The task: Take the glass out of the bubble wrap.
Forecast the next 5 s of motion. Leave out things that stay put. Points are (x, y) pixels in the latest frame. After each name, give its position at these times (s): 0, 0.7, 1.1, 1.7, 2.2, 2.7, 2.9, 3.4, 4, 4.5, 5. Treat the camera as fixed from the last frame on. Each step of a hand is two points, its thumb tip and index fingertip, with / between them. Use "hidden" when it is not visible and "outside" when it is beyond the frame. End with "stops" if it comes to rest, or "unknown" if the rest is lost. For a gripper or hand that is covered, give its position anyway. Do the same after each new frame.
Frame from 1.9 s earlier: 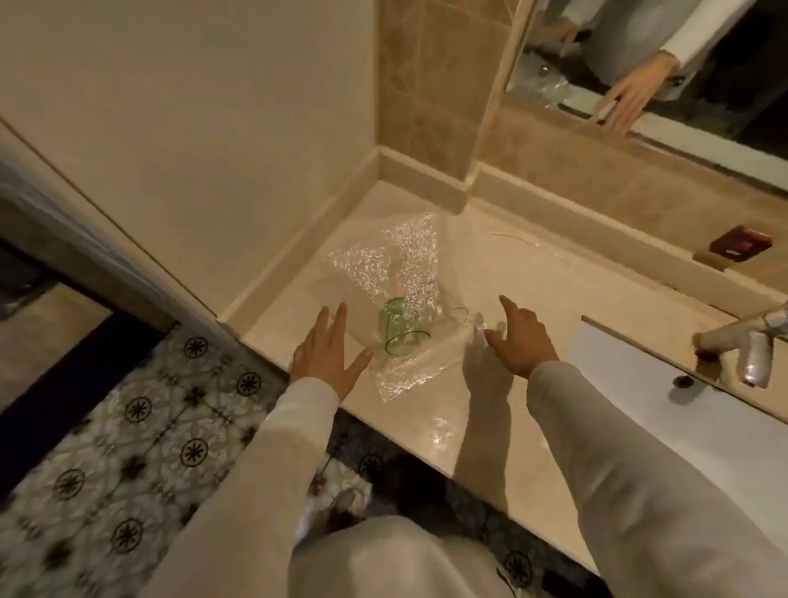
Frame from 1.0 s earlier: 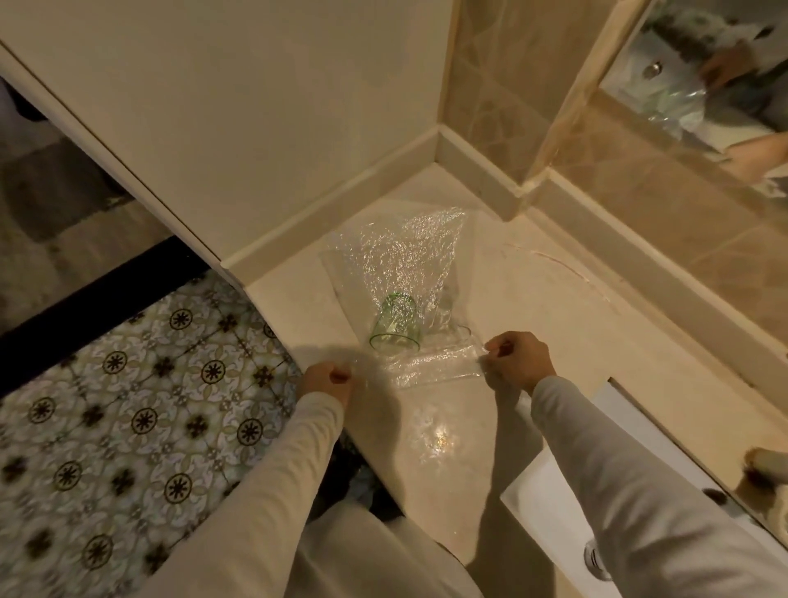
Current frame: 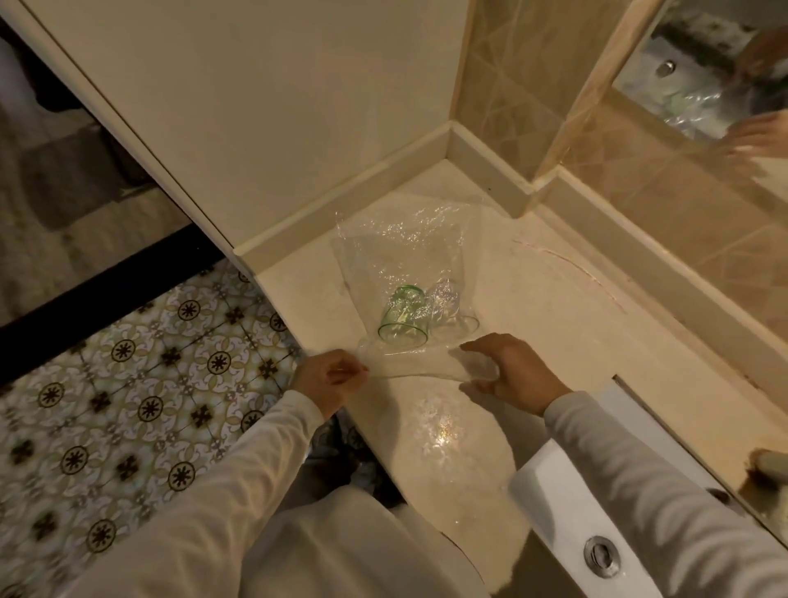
clear bubble wrap bag: (412, 286) (411, 287) (417, 287) (418, 278) (414, 274) (421, 270) (423, 281) (400, 257) (395, 265) (393, 269) (400, 274)
green drinking glass: (405, 317) (405, 317) (405, 317) (405, 317) (405, 317) (405, 317) (405, 317) (406, 293) (418, 319) stops
left hand: (363, 380)/(360, 376) (433, 390)/(423, 360) (435, 370)/(427, 360) (460, 381)/(452, 355) (450, 340)/(446, 341) (472, 306)/(463, 300) (449, 343)/(445, 327) (425, 333)/(437, 316) (387, 335)/(420, 299) (383, 342)/(413, 296) (398, 335)/(424, 300)
right hand: (469, 387)/(463, 351) (469, 402)/(478, 402) (502, 382)/(493, 375) (488, 367)/(498, 366) (473, 357)/(472, 344) (471, 357)/(477, 349) (489, 374)/(496, 374) (438, 326)/(430, 323) (424, 351)/(413, 354) (499, 329)/(487, 328) (491, 317)/(493, 316)

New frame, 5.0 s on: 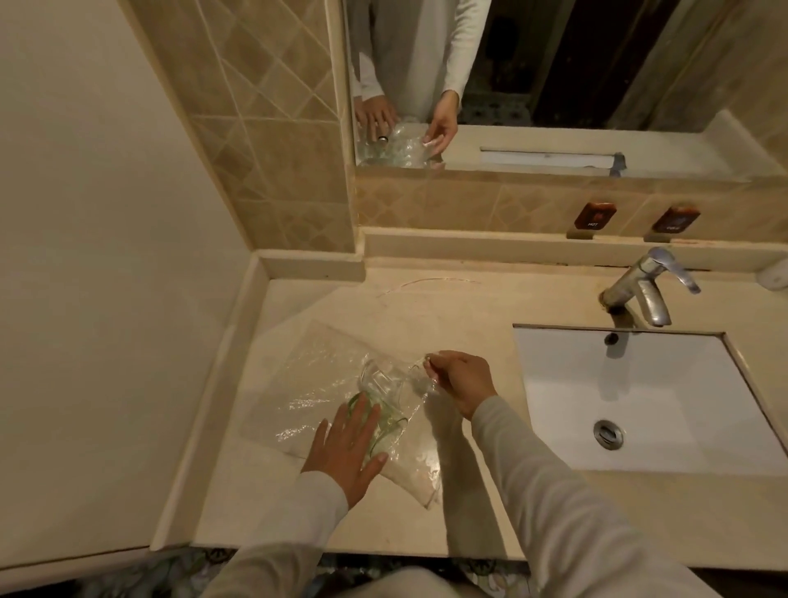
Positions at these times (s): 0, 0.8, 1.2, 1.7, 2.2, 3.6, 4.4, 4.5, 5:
clear bubble wrap bag: (342, 404) (362, 411) (352, 408) (347, 401) (349, 401) (352, 395) stops
green drinking glass: (376, 422) (386, 422) (389, 428) (391, 427) (388, 433) (369, 404) stops
clear drinking glass: (388, 382) (395, 381) (403, 388) (422, 393) (431, 407) (451, 413) (510, 311) (513, 300) (505, 291)
left hand: (383, 449)/(374, 403) (378, 369)/(368, 361) (387, 363)/(373, 364) (402, 366)/(398, 364) (412, 376)/(404, 384) (447, 389)/(435, 377) (490, 284)/(500, 296) (492, 272)/(501, 286) (486, 268)/(494, 283)
right hand: (429, 367)/(429, 365) (493, 402)/(483, 428) (496, 378)/(483, 402) (503, 383)/(489, 393) (503, 395)/(483, 417) (463, 423)/(456, 422) (504, 324)/(506, 321) (508, 314)/(511, 310) (499, 308)/(503, 301)

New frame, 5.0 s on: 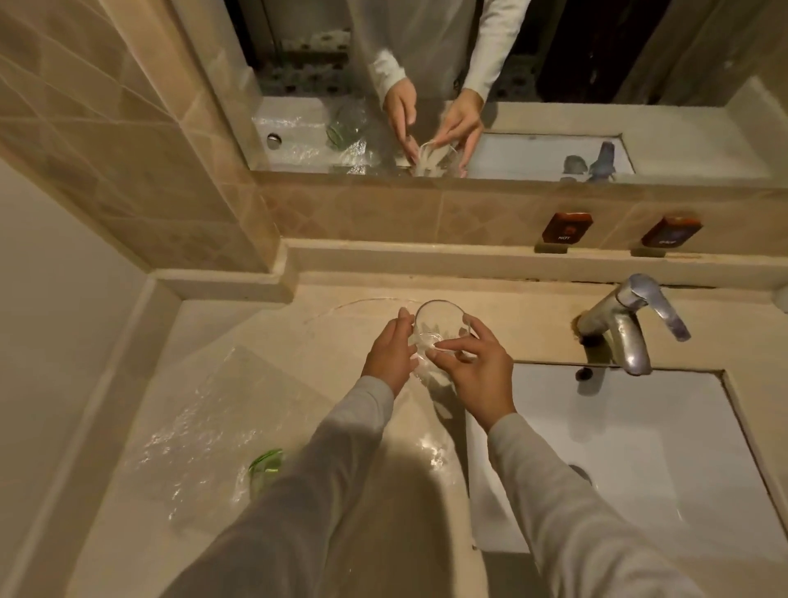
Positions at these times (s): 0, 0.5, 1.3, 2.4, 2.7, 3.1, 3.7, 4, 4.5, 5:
clear bubble wrap bag: (246, 450) (246, 450) (246, 450) (239, 484) (244, 480) (260, 463) (253, 475) (250, 479) (253, 474) (254, 473)
green drinking glass: (268, 473) (268, 473) (268, 473) (269, 503) (278, 493) (313, 474) (318, 461) (320, 469) (340, 464) (345, 459)
clear drinking glass: (437, 333) (443, 322) stops
left hand: (408, 308)/(425, 320) (409, 299)/(427, 313) (406, 305)/(418, 323) (243, 505)/(243, 474) (267, 497)/(259, 460) (283, 499)/(265, 468) (308, 506)/(282, 475) (308, 499)/(276, 467) (329, 490)/(301, 468) (352, 496)/(335, 488)
right hand: (429, 353)/(435, 344) (433, 346)/(439, 337) (438, 341)/(443, 325) (372, 491)/(373, 469) (373, 489)/(373, 468) (384, 476)/(385, 456) (404, 461)/(399, 444) (414, 451)/(408, 438) (389, 448)/(388, 429) (365, 468)/(364, 485)

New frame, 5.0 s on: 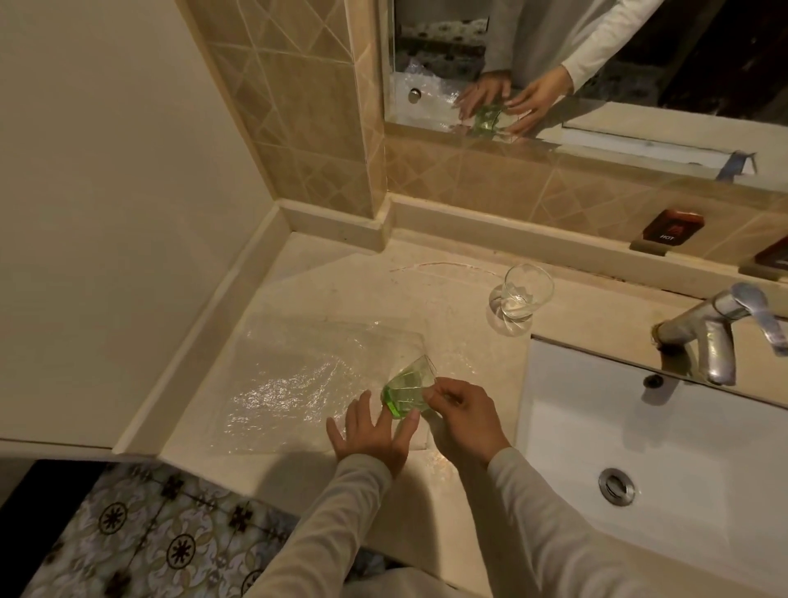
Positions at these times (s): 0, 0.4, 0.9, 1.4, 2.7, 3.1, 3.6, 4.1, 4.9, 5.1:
clear bubble wrap bag: (325, 385) (325, 384) (325, 384) (325, 384) (325, 384) (325, 384) (327, 381) (333, 341) (322, 344) (318, 336)
green drinking glass: (409, 388) (431, 367) (447, 325) (451, 277) (463, 272) stops
left hand: (410, 418)/(393, 413) (408, 367)/(398, 346) (412, 299)/(429, 300) (421, 240)/(436, 261) (433, 234)/(446, 256) (404, 316)/(402, 306) (387, 336)/(384, 325) (313, 264)/(299, 270) (306, 387)/(295, 313) (300, 372)/(286, 303)
right hand: (430, 394)/(427, 407) (432, 379)/(439, 371) (442, 342)/(452, 332) (439, 298)/(450, 291) (448, 287)/(454, 271) (436, 329)/(450, 321) (425, 350)/(414, 346) (367, 306)/(391, 280) (343, 326)/(364, 297) (342, 318)/(372, 288)

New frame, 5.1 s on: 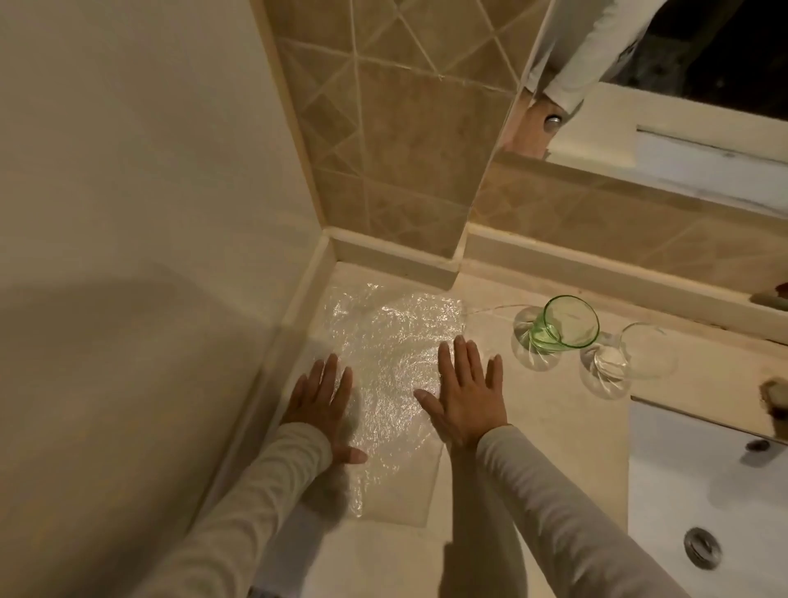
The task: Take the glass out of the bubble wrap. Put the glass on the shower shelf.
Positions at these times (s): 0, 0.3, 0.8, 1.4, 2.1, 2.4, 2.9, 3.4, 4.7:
clear bubble wrap bag: (382, 397) (376, 396) (363, 380) (363, 380) (363, 380) (363, 380) (363, 380) hidden hidden
green drinking glass: (564, 325) (564, 325) (564, 325) (562, 324) (566, 341) (622, 413) outside hidden hidden
clear drinking glass: (635, 354) (635, 354) (635, 354) (631, 353) (669, 361) (742, 467) outside hidden hidden
left hand: (373, 453)/(347, 363) (391, 455)/(362, 381) (494, 396)/(461, 326) (594, 364)/(545, 290) (612, 362)/(579, 326) (683, 463)/(633, 395) outside unknown
right hand: (419, 385)/(446, 341) (415, 382)/(446, 339) (516, 345)/(540, 298) (603, 368)/(691, 329) (661, 362)/(690, 343) (763, 500)/(769, 444) outside unknown

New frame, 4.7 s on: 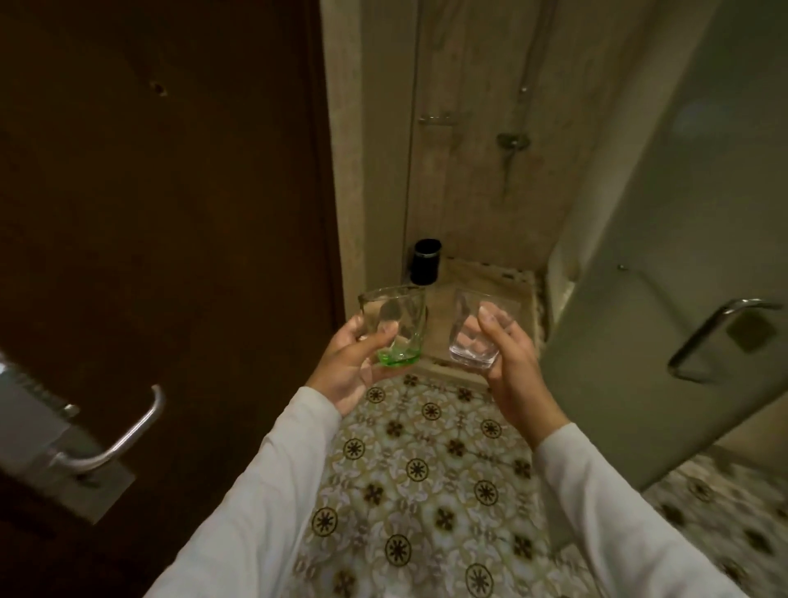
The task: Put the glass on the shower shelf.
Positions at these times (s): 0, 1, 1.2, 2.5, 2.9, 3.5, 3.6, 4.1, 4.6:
green drinking glass: (395, 325) (500, 193) (495, 181) (501, 121) (504, 112) (476, 92) (470, 89) (448, 83) (439, 91)
clear drinking glass: (479, 330) (536, 209) (530, 196) (525, 124) (527, 112) (494, 98) (489, 94) (463, 90) (447, 94)
left hand: (397, 328)/(394, 312) (501, 195)/(496, 193) (496, 184)/(494, 181) (503, 121)/(498, 125) (507, 110)/(494, 118) (476, 94)/(474, 94) (470, 91)/(468, 91) (452, 85)/(444, 84) (444, 97)/(433, 92)
right hand: (473, 313)/(476, 305) (538, 196)/(534, 199) (531, 183)/(527, 189) (524, 118)/(522, 121) (527, 103)/(521, 110) (494, 90)/(493, 93) (488, 86)/(488, 89) (460, 86)/(462, 89) (444, 97)/(446, 89)

